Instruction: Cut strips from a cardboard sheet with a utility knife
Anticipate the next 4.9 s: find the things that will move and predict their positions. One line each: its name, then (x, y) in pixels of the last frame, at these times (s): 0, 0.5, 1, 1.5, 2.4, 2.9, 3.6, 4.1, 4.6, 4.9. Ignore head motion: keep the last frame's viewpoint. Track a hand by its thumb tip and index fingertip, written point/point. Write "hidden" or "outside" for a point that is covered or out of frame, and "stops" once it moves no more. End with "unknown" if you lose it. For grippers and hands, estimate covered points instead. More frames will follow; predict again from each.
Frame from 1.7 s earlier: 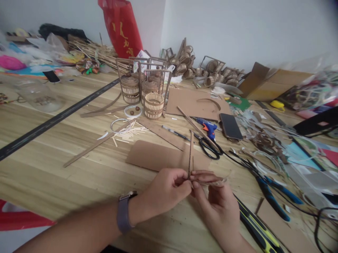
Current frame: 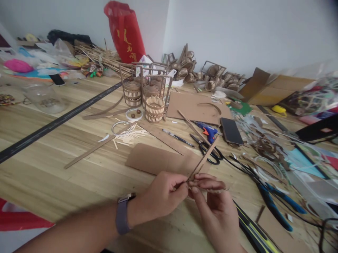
left hand: (188, 186)/(179, 196) (189, 188)/(179, 201) (189, 187)/(182, 199) (186, 186)/(183, 198) (188, 184)/(179, 198) (192, 184)/(186, 198) (193, 187)/(189, 202) (192, 184)/(182, 197) (193, 187)/(184, 200) (193, 185)/(188, 198)
right hand: (196, 186)/(199, 188) (199, 184)/(205, 185) (194, 188)/(196, 187) (192, 189)/(192, 188) (195, 187)/(195, 185) (196, 187)/(197, 186) (200, 187)/(201, 189) (197, 187)/(196, 186) (200, 187)/(203, 189) (197, 186)/(198, 185)

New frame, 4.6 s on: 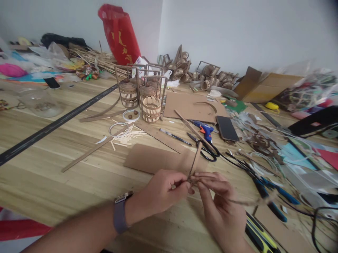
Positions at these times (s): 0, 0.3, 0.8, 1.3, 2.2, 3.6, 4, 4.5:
left hand: (191, 183)/(182, 197) (190, 182)/(186, 194) (191, 186)/(188, 199) (189, 180)/(188, 194) (192, 180)/(188, 193) (190, 184)/(188, 202) (192, 188)/(188, 202) (193, 185)/(190, 194)
right hand: (197, 183)/(200, 184) (194, 182)/(194, 181) (198, 180)/(195, 181) (192, 183)/(192, 182) (190, 182)/(190, 181) (191, 184)/(194, 180) (196, 182)/(200, 186) (197, 184)/(197, 178)

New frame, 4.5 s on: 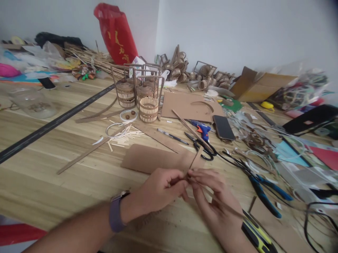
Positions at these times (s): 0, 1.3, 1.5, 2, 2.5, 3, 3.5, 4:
thin peeling cardboard strip: (187, 176) (167, 148) (171, 149) (175, 150) (174, 151) (183, 159) (195, 162) (197, 166)
left hand: (190, 184)/(187, 193) (180, 158)/(177, 161) (186, 168)/(182, 163) (190, 172)/(185, 167) (190, 173)/(184, 168) (192, 179)/(182, 190) (180, 188)/(179, 193) (177, 187)/(175, 193)
right hand: (194, 183)/(193, 177) (186, 182)/(180, 180) (189, 184)/(182, 181) (189, 187)/(184, 188) (190, 185)/(185, 187) (194, 186)/(191, 195) (188, 183)/(184, 190) (183, 183)/(182, 190)

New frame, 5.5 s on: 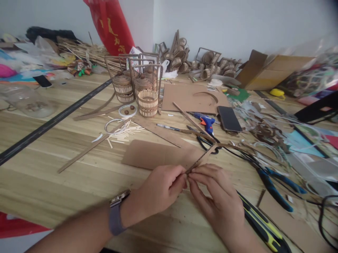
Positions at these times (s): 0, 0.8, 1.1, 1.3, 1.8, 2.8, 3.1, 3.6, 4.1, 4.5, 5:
thin peeling cardboard strip: (202, 157) (194, 150) (190, 149) (193, 152) (194, 153) (195, 153) (198, 156) (195, 157) stops
left hand: (184, 175)/(180, 188) (191, 178)/(183, 188) (185, 175)/(182, 185) (184, 178)/(176, 187) (187, 179)/(181, 189) (190, 177)/(184, 188) (188, 175)/(184, 189) (190, 177)/(189, 192) (187, 175)/(184, 188) (184, 177)/(186, 191) (189, 173)/(187, 188)
right hand: (192, 178)/(189, 177) (197, 177)/(194, 180) (192, 177)/(189, 180) (190, 179)/(185, 182) (195, 179)/(193, 184) (196, 179)/(194, 182) (190, 178)/(191, 178) (197, 179)/(196, 182) (191, 180)/(189, 182) (192, 180)/(191, 182) (191, 179)/(191, 178)

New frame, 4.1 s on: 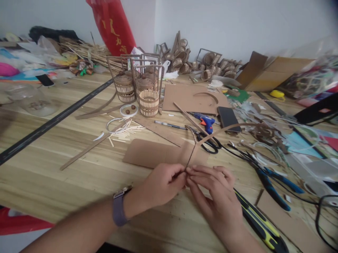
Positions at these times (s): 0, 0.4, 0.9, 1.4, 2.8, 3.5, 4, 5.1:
thin peeling cardboard strip: (192, 154) (194, 156) (194, 154) (193, 157) (192, 157) (192, 160) (192, 158) (187, 158)
right hand: (191, 178)/(189, 180) (192, 178)/(191, 180) (191, 177)/(191, 176) (194, 178)/(193, 179) (192, 176)/(192, 177) (197, 177)/(198, 179) (192, 177)/(191, 178) (190, 176)/(189, 178)

